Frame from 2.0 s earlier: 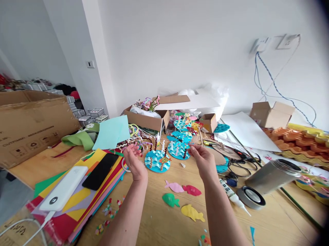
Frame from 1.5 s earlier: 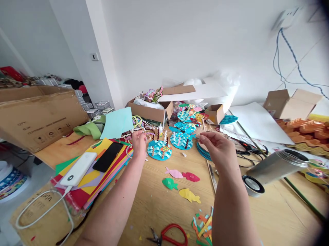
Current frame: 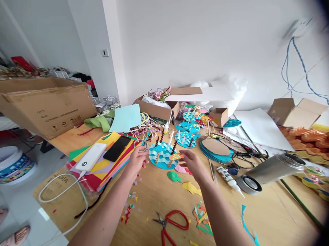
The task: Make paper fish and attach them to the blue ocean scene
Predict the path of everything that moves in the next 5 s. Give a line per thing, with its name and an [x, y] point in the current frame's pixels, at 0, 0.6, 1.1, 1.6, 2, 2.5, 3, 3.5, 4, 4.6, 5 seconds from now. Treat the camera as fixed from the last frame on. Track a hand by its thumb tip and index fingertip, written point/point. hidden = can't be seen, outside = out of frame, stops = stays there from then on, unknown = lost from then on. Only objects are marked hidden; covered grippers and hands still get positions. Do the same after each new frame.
round blue ocean scene with paper waves: [163, 156] [152, 186] stops
yellow paper fish with stripes: [191, 187] [191, 187] [191, 187] [191, 187] [191, 186] [194, 177] [173, 166] [165, 155] [160, 150] stops
green paper fish: [174, 177] [174, 177] [174, 177] [174, 177] [174, 177] [174, 177] [174, 177] [174, 177] [174, 177] [176, 172] [180, 168]
left hand: [146, 158]/[145, 148] [132, 190]/[133, 177] [129, 184]/[130, 173] [127, 168]/[122, 159] [133, 167]/[128, 156] [144, 164]/[142, 154] [168, 158]/[168, 157] [159, 148]/[157, 149] [154, 143]/[152, 144] stops
right hand: [181, 155]/[178, 152] [171, 179]/[168, 177] [195, 174]/[193, 171] [194, 193]/[191, 183] [198, 192]/[191, 185] [200, 178]/[195, 174] [179, 164]/[172, 157] [185, 153]/[185, 150] [174, 184]/[173, 172] [183, 171]/[177, 170] [185, 166]/[178, 163]

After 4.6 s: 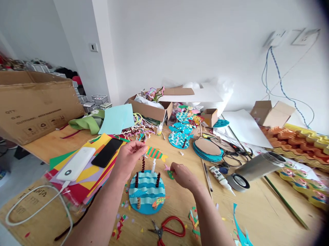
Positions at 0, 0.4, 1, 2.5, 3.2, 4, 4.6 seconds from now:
yellow paper fish with stripes: [156, 154] [154, 153] [152, 151] [163, 161] [157, 154] [157, 155] [157, 159]
green paper fish: [171, 174] [175, 171] [179, 169] [186, 169] [185, 184] [180, 185] [182, 179]
left hand: [149, 147]/[146, 148] [148, 147]/[145, 147] [145, 145]/[143, 146] [156, 153]/[154, 153] [152, 149]/[149, 149] [152, 149]/[150, 150] [152, 151]/[150, 152]
right hand: [178, 173]/[172, 173] [180, 168]/[173, 165] [182, 166]/[178, 166] [189, 164]/[185, 164] [183, 188]/[182, 184] [183, 191]/[178, 184] [186, 179]/[182, 174]

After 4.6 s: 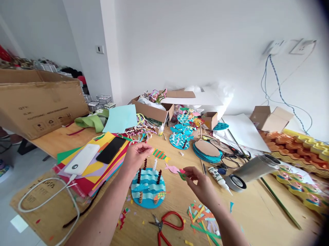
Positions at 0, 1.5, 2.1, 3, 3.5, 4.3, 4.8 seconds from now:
yellow paper fish with stripes: [160, 155] [142, 156] [134, 154] [133, 155] [131, 158] [137, 154] [137, 155]
green paper fish: [182, 176] [168, 160] [150, 166] [149, 160] [145, 165] [144, 170] [141, 170]
left hand: [155, 148]/[154, 149] [134, 154]/[133, 155] [128, 152]/[127, 153] [127, 153]/[126, 155] [133, 163]/[130, 155] [138, 175]/[136, 158] [135, 176]/[136, 159]
right hand: [186, 176]/[183, 172] [171, 160]/[171, 154] [153, 165]/[148, 167] [154, 157]/[151, 159] [145, 166]/[140, 167] [151, 171]/[145, 174] [144, 170]/[142, 170]

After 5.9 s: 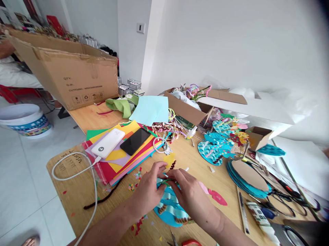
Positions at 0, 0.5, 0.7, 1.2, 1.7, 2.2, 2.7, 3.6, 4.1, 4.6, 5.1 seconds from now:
right hand: [170, 181]/[165, 178] [169, 182]/[163, 180] [168, 182]/[162, 181] [168, 181]/[164, 182] [168, 182]/[160, 180] [168, 181]/[161, 179] [171, 174]/[165, 178] [170, 183]/[163, 179] [171, 183]/[163, 176] [169, 182]/[163, 177] [173, 177]/[167, 178]

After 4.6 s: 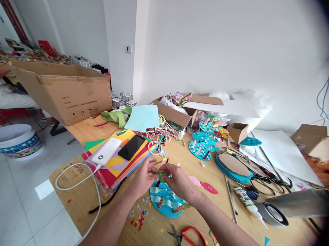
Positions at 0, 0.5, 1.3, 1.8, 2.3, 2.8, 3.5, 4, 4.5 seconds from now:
yellow paper fish with stripes: [160, 163] [161, 164] [161, 165] [158, 158] [200, 182] [203, 185] [197, 184] [190, 186] [203, 181]
left hand: [159, 176]/[159, 161] [161, 177]/[160, 162] [160, 179]/[160, 162] [155, 168]/[154, 160] [185, 191]/[186, 182] [197, 184]/[189, 183] [191, 175]/[188, 170] [187, 174]/[193, 171] [202, 184]/[198, 172]
right hand: [163, 177]/[158, 173] [166, 171]/[161, 173] [171, 166]/[164, 166] [195, 169]/[191, 168] [212, 187]/[207, 178] [213, 185]/[210, 192] [205, 186]/[204, 191] [198, 188]/[196, 191] [211, 185]/[209, 189]

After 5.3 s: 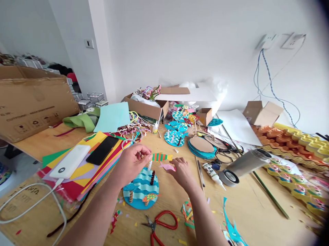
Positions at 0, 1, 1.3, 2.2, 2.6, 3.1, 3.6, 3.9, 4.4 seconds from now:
yellow paper fish with stripes: [160, 157] [158, 154] [158, 154] [157, 153] [157, 153] [157, 154] [156, 153] [162, 162] [174, 191]
pink paper fish: [168, 166] [174, 154] [176, 152] [168, 170] stops
red paper fish: [180, 170] [180, 170] [180, 170] [180, 170] [180, 170] [182, 170] [182, 167] [179, 158] [177, 165]
left hand: [152, 155]/[151, 157] [150, 152]/[149, 154] [149, 152]/[149, 154] [149, 151]/[148, 153] [150, 152]/[149, 153] [150, 152]/[149, 153] [149, 152]/[148, 153] [152, 159]/[152, 161] [163, 180]/[166, 181]
right hand: [169, 169]/[169, 165] [177, 154]/[176, 158] [181, 153]/[180, 157] [175, 164]/[172, 166] [188, 172]/[186, 166] [186, 174]/[186, 171] [186, 171]/[185, 166] [183, 160]/[184, 156] [181, 166]/[179, 160]

